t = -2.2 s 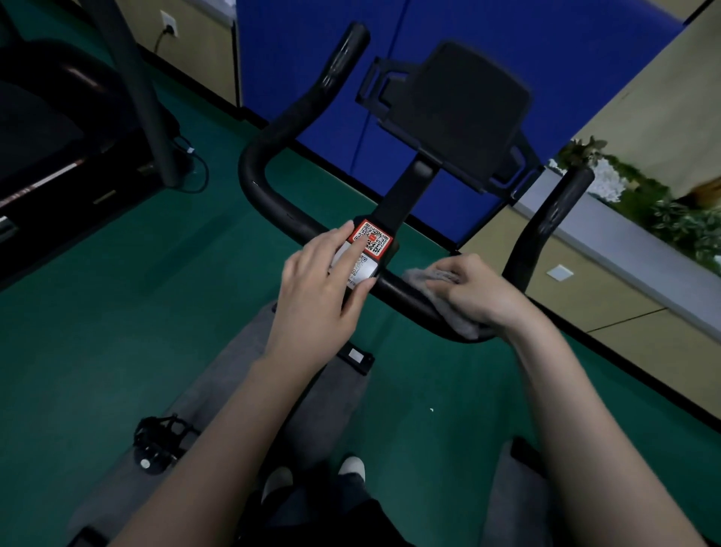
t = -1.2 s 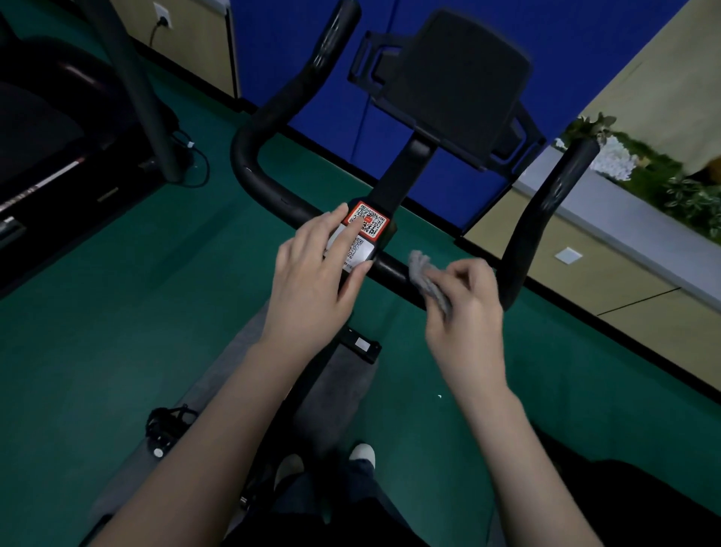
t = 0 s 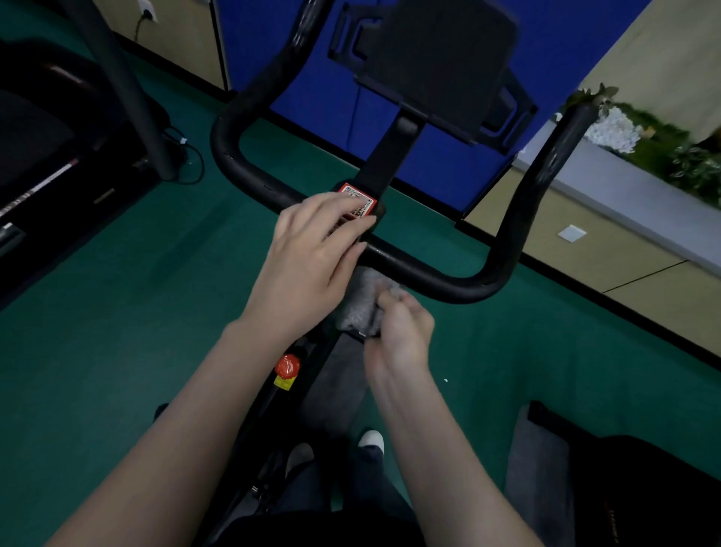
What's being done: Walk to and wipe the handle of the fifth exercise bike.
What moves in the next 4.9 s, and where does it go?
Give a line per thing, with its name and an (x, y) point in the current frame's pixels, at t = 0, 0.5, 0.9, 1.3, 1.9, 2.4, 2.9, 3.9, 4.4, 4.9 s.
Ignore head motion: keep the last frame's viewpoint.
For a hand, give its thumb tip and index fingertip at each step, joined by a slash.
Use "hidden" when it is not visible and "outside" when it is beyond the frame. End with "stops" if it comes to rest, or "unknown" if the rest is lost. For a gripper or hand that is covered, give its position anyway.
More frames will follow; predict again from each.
small gray cleaning cloth: (365, 302) (404, 321) (418, 323) (447, 286) (445, 253) (474, 268) (487, 285) (456, 321) (508, 304) (521, 236)
left hand: (357, 240)/(366, 216) (414, 264)/(404, 247) (417, 268)/(405, 247) (414, 269)/(406, 247) (414, 269)/(404, 247) (448, 286)/(434, 254) (451, 294)/(442, 268) (459, 292)/(446, 268) (484, 296)/(467, 276) (486, 296)/(470, 277)
right hand: (371, 286)/(371, 281) (411, 302)/(420, 305) (429, 305)/(442, 303) (436, 287)/(442, 270) (456, 253)/(428, 259) (488, 283)/(475, 263) (490, 304)/(490, 276) (459, 309)/(458, 286) (511, 302)/(524, 287) (518, 234)/(507, 231)

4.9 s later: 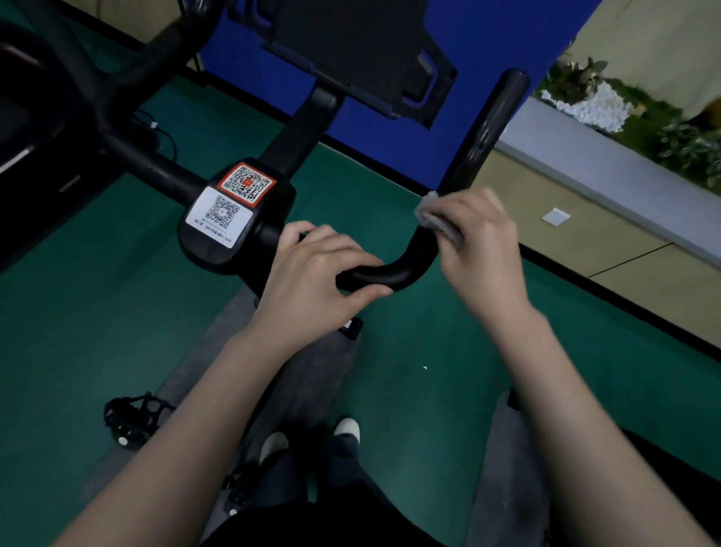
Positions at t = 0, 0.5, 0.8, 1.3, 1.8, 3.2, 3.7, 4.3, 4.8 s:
small gray cleaning cloth: (439, 220) (391, 245) (391, 242) (408, 226) (436, 228) (427, 280) (443, 254) (469, 215) (471, 179)
left hand: (395, 287)/(382, 266) (393, 290)/(375, 268) (393, 289)/(371, 267) (396, 290)/(373, 270) (422, 277)/(406, 255) (450, 261)/(426, 229) (443, 260)/(427, 230) (450, 237)/(433, 209) (447, 235)/(429, 207)
right hand: (435, 217)/(425, 214) (384, 254)/(372, 255) (387, 252)/(377, 255) (415, 222)/(396, 229) (442, 251)/(435, 225) (425, 268)/(415, 256) (446, 242)/(439, 229) (462, 211)/(475, 197) (462, 183)/(459, 172)

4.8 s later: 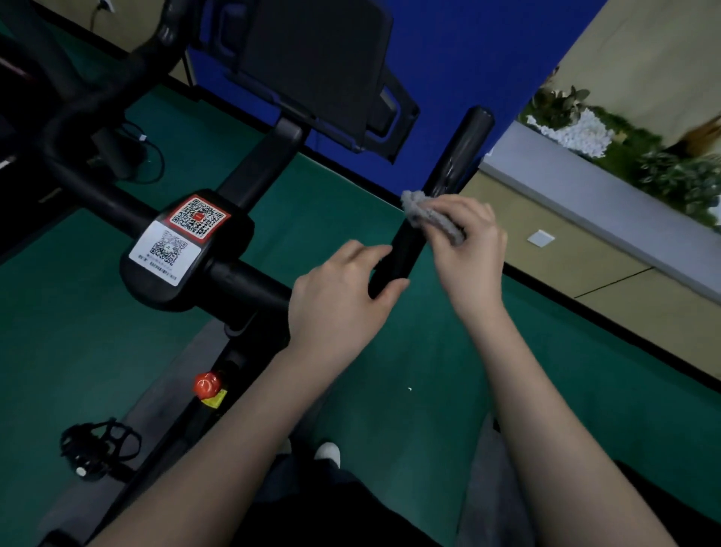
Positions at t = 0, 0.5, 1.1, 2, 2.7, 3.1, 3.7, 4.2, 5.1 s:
small gray cleaning cloth: (433, 215) (408, 217) (384, 220) (437, 204) (412, 274) (414, 272) (466, 181) (452, 158) (424, 170)
left hand: (406, 274)/(390, 242) (404, 274)/(386, 247) (403, 271)/(387, 241) (415, 249)/(393, 222) (414, 252)/(404, 227) (411, 254)/(405, 227) (426, 232)/(414, 209) stops
right hand: (424, 219)/(420, 208) (396, 218)/(392, 214) (381, 236)/(376, 234) (444, 214)/(433, 197) (411, 253)/(405, 236) (409, 258)/(404, 234) (463, 187)/(471, 161) (451, 156)/(444, 150) (413, 171)/(413, 167)

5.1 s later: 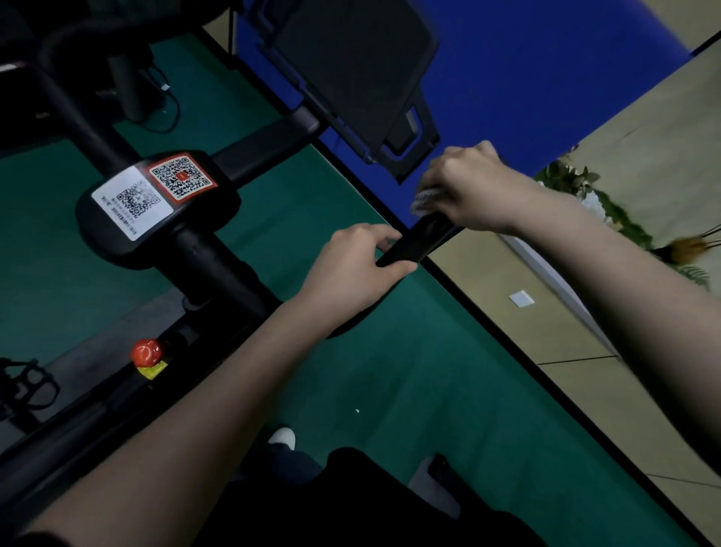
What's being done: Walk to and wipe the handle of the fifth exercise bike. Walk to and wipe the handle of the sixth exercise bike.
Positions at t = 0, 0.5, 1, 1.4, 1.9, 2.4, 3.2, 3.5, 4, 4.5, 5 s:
small gray cleaning cloth: (428, 200) (434, 191) (473, 150) (502, 168) (477, 209) (436, 267) (449, 357) (492, 399) outside (618, 490) (611, 356)
left hand: (415, 260)/(406, 233) (415, 260)/(405, 235) (428, 251)/(410, 220) (440, 237)/(434, 203) (437, 239)/(438, 202) (430, 244)/(431, 215) (424, 277)/(427, 239) (474, 343)/(478, 306) (522, 447)/(517, 407) (516, 419)/(507, 380) (537, 317)/(525, 285)
right hand: (417, 197)/(418, 193) (434, 198)/(430, 197) (467, 163)/(464, 165) (501, 155)/(488, 148) (488, 189)/(480, 177) (437, 241)/(426, 232) (455, 345)/(454, 330) (496, 385)/(495, 382) (623, 537)/(621, 533) (622, 482)/(622, 477) (610, 347)/(615, 345)

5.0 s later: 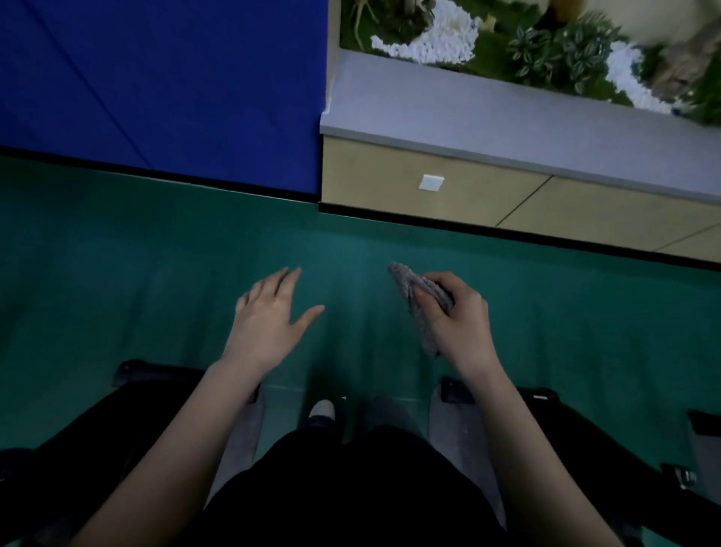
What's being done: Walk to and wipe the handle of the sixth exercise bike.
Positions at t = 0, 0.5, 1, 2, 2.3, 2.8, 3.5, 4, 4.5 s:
small gray cleaning cloth: (420, 302) (428, 159) (374, 93) (81, 13) outside outside outside outside outside
left hand: (320, 303)/(295, 262) (347, 192)/(314, 168) (302, 145)/(264, 131) (47, 99)/outside outside outside outside outside outside
right hand: (417, 288)/(415, 287) (422, 148)/(420, 145) (366, 83)/(364, 84) (64, 7)/(60, 4) outside outside outside outside outside

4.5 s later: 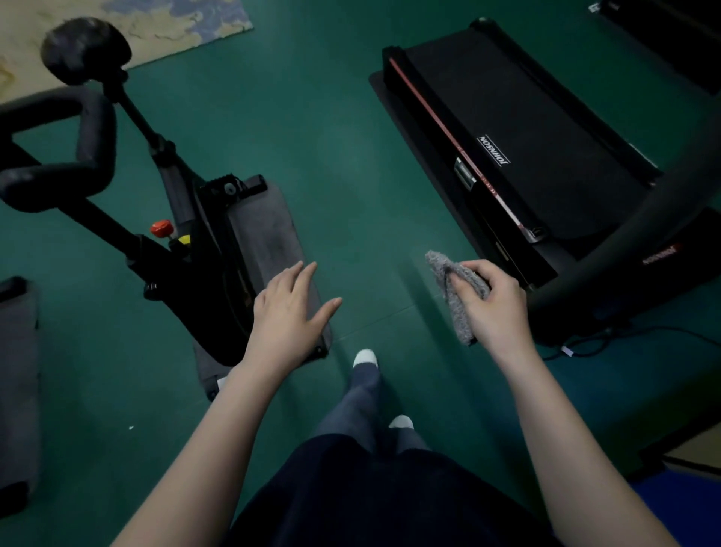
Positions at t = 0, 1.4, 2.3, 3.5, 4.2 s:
small gray cleaning cloth: (457, 290) (286, 96) (216, 61) outside outside
left hand: (337, 295)/(311, 257) (240, 157)/(208, 162) (215, 136)/(181, 158) (156, 124)/(156, 176) (86, 173)/(73, 213)
right hand: (452, 277)/(452, 273) (279, 93)/(273, 90) (208, 64)/(202, 56) outside outside

